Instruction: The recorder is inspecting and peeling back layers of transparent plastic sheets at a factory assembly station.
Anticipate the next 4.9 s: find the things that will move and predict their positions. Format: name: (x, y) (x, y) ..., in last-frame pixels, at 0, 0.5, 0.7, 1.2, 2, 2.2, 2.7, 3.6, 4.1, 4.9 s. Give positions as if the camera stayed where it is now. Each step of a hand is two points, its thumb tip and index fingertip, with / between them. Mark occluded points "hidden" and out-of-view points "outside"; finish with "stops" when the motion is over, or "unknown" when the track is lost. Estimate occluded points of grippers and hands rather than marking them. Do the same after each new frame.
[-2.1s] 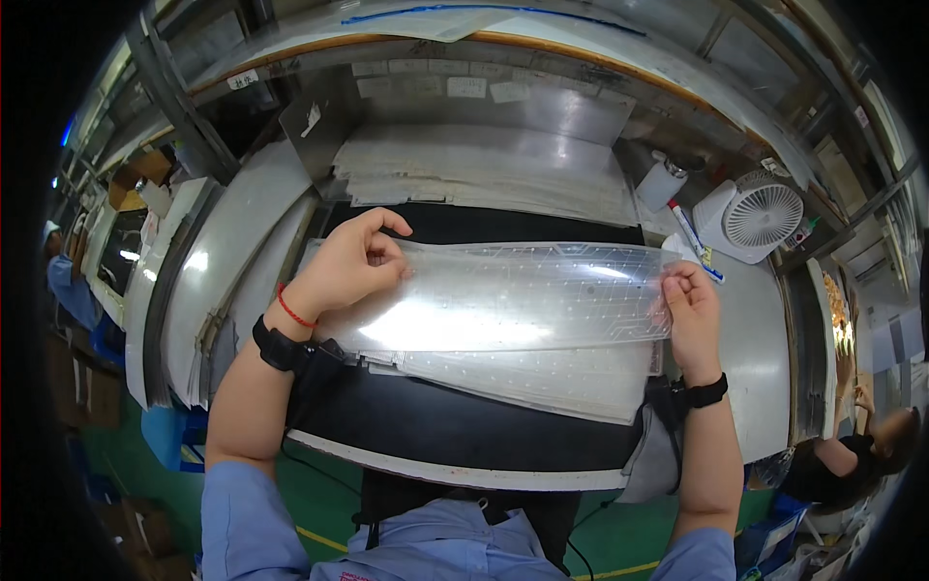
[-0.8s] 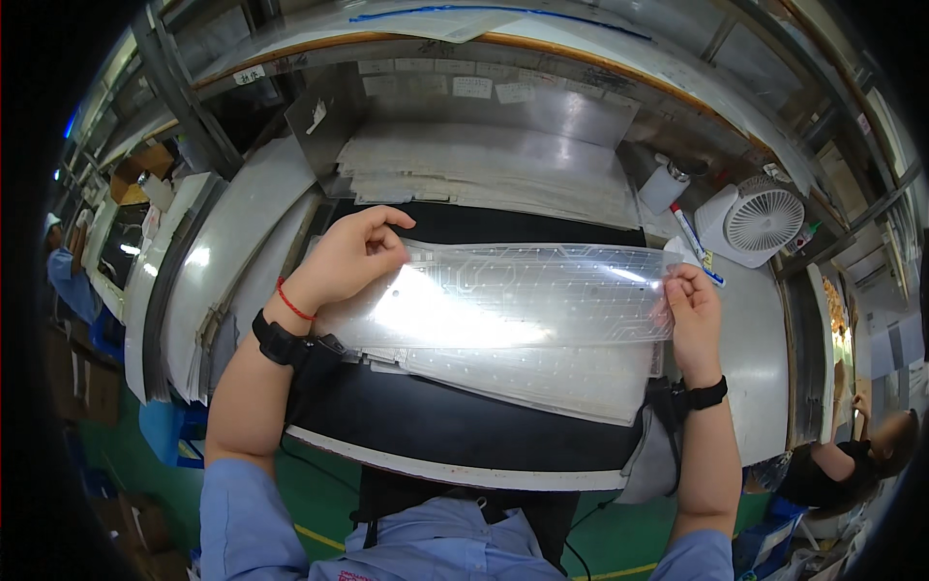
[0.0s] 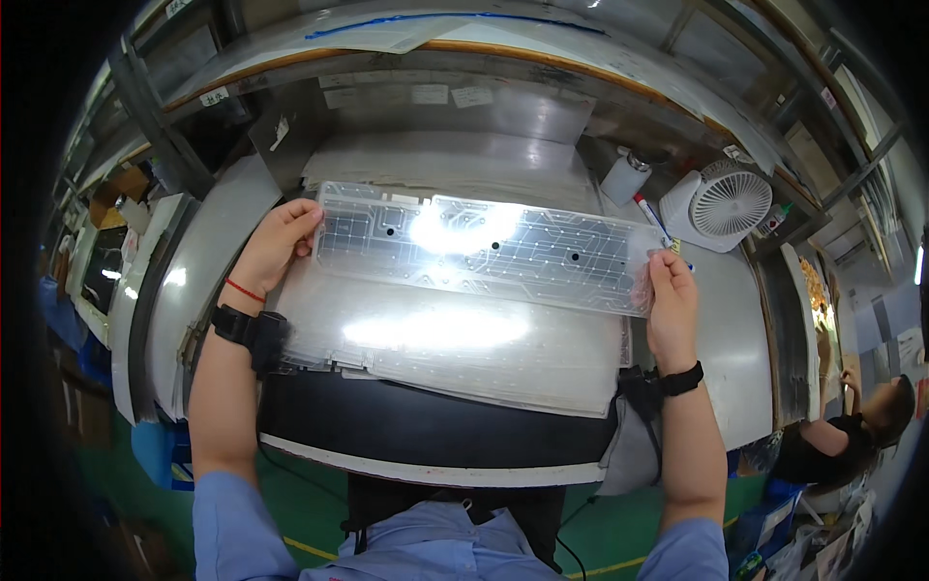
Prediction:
transparent circuit sheet: (488, 253) (473, 238) (476, 235) (479, 255) (454, 177) (454, 177) (454, 177) hidden hidden hidden
transparent circuit sheet: hidden hidden hidden (452, 323) (452, 323) (458, 318) (477, 271) (471, 220) (482, 243) (478, 263)
left hand: (320, 209)/(325, 219) (310, 199)/(317, 205) (304, 196)/(314, 201) (317, 208)/(326, 201) (289, 184)/(307, 182) (297, 190)/(315, 189) (314, 200)/(340, 224) (306, 193)/(321, 204) (316, 209)/(329, 194) (315, 219)/(322, 198)
right hand: (657, 259)/(648, 255) (635, 266)/(622, 269) (637, 262)/(621, 269) (637, 268)/(641, 244) (621, 277)/(617, 261) (621, 278)/(617, 270) (648, 262)/(639, 258) (664, 257)/(650, 256) (649, 265)/(644, 260) (644, 265)/(640, 261)

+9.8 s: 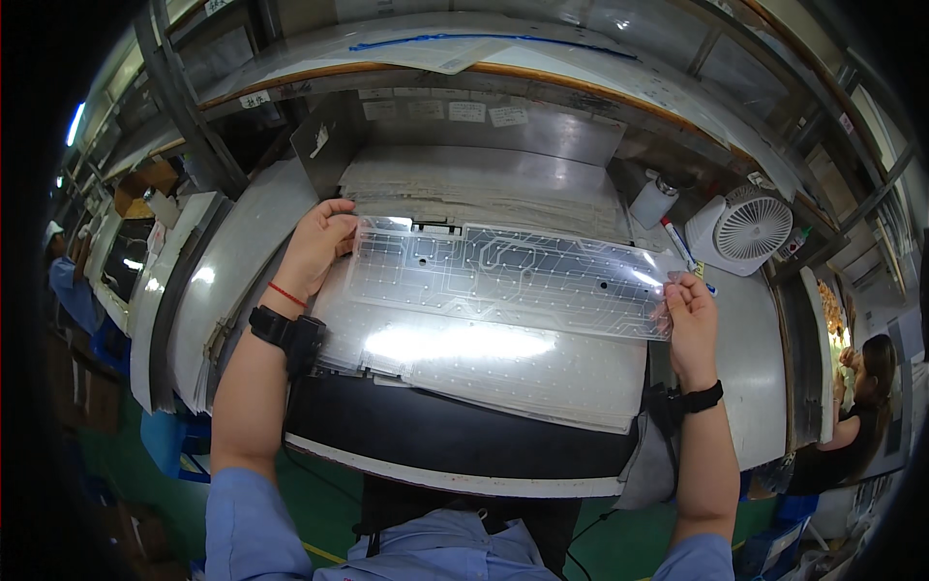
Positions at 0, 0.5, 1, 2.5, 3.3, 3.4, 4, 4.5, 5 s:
transparent circuit sheet: (512, 276) (513, 279) (512, 278) (491, 190) (488, 198) (488, 198) (488, 198) hidden hidden
transparent circuit sheet: hidden hidden hidden (482, 336) (486, 347) (489, 338) (500, 314) (501, 308) (510, 283)
left hand: (356, 222)/(353, 205) (357, 228)/(355, 211) (355, 230)/(355, 211) (334, 200)/(345, 197) (340, 206)/(351, 205) (346, 208)/(358, 208) (361, 225)/(364, 217) (355, 218)/(364, 220) (359, 218)/(377, 231)

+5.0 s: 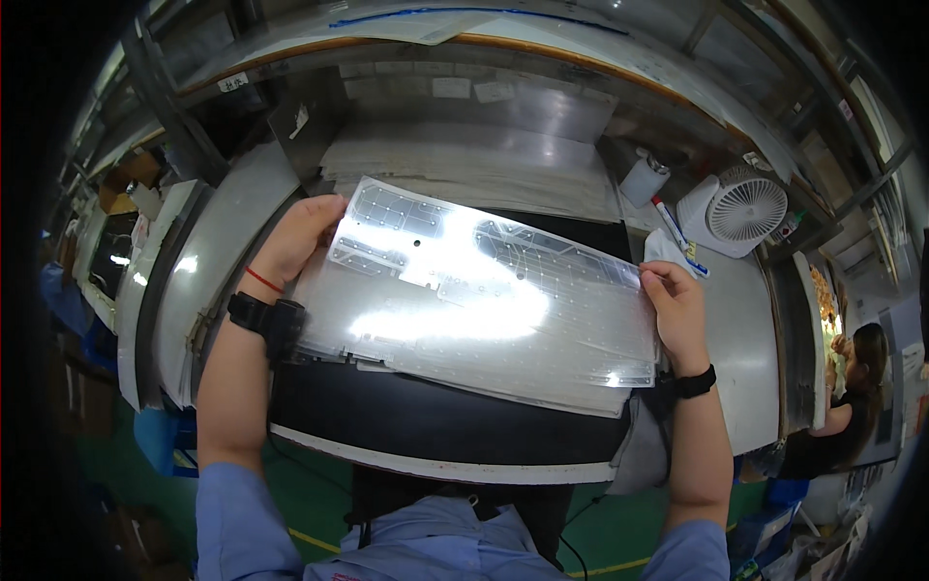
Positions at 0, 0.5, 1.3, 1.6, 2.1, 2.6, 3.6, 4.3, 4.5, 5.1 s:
transparent circuit sheet: (496, 261) (500, 230) (506, 232) (503, 233) (499, 214) (484, 244) (477, 168) (477, 168) (477, 168) hidden
transparent circuit sheet: hidden hidden hidden hidden hidden (472, 318) (480, 306) (497, 259) (498, 258) (496, 231)
left hand: (340, 197)/(358, 211) (335, 192)/(345, 196) (336, 196)/(346, 185) (336, 198)/(344, 191) (321, 185)/(328, 190) (336, 200)/(346, 200) (311, 178)/(324, 170) (342, 203)/(354, 221) (347, 210)/(355, 221) (331, 193)/(340, 196)
right hand: (645, 275)/(641, 266) (663, 265)/(653, 269) (668, 264)/(667, 250) (664, 266)/(660, 256) (677, 263)/(666, 263) (661, 271)/(667, 248) (629, 296)/(625, 284) (655, 268)/(648, 264) (656, 268)/(649, 263) (670, 263)/(655, 267)

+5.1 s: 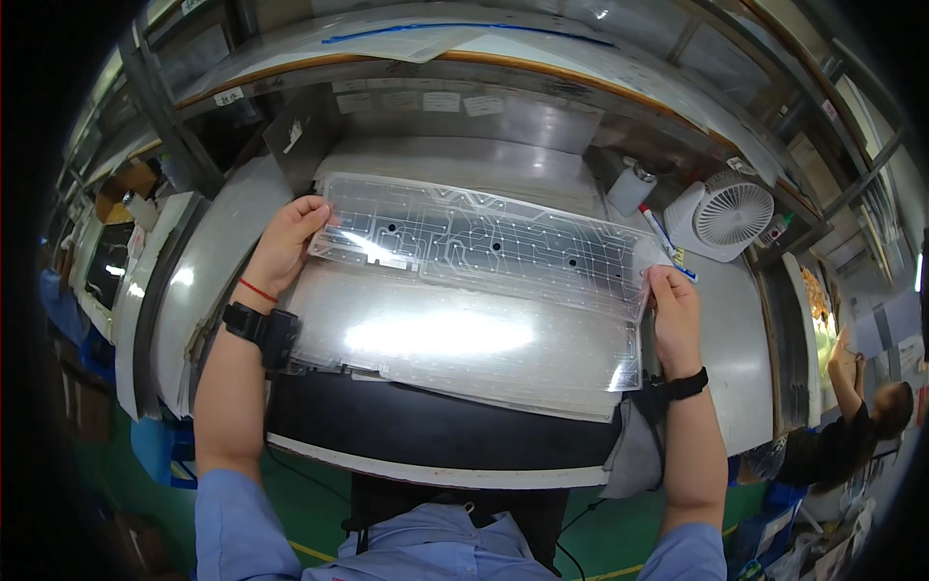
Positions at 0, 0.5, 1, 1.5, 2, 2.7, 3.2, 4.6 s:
transparent circuit sheet: (485, 243) (486, 242) (485, 261) (494, 247) (485, 264) (466, 192) (459, 180) (459, 180)
transparent circuit sheet: hidden hidden hidden hidden hidden (459, 323) (464, 322) (481, 264)
left hand: (324, 207)/(333, 210) (321, 207)/(329, 206) (328, 221)/(333, 215) (328, 221)/(337, 210) (328, 215)/(336, 202) (307, 195)/(319, 188) (310, 196)/(326, 191) (339, 221)/(348, 232)
right hand: (656, 269)/(642, 274) (660, 269)/(645, 273) (647, 280)/(646, 264) (663, 274)/(651, 260) (655, 276)/(650, 265) (649, 270)/(641, 272) (620, 307)/(617, 303) (640, 276)/(632, 277)

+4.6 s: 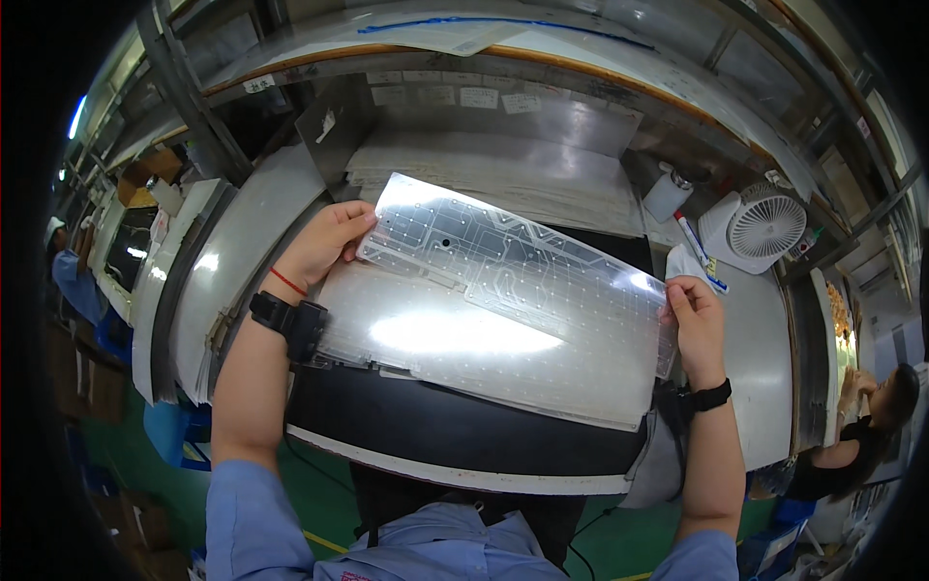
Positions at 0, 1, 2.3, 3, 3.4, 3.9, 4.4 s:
transparent circuit sheet: (515, 264) (498, 175) (498, 175) (498, 175) hidden hidden hidden
transparent circuit sheet: hidden (491, 330) (495, 321) (525, 254) (518, 240) (494, 177) (494, 177)
left hand: (373, 214)/(382, 226) (337, 183)/(351, 178) (356, 194)/(370, 197) (377, 215)/(385, 222) (363, 200)/(373, 205) (340, 185)/(354, 180) (351, 191)/(369, 192)
right hand: (674, 285)/(666, 286) (670, 285)/(666, 272) (657, 306)/(655, 295) (677, 283)/(674, 274) (680, 284)/(675, 268) (660, 299)/(656, 276) (667, 294)/(660, 291)

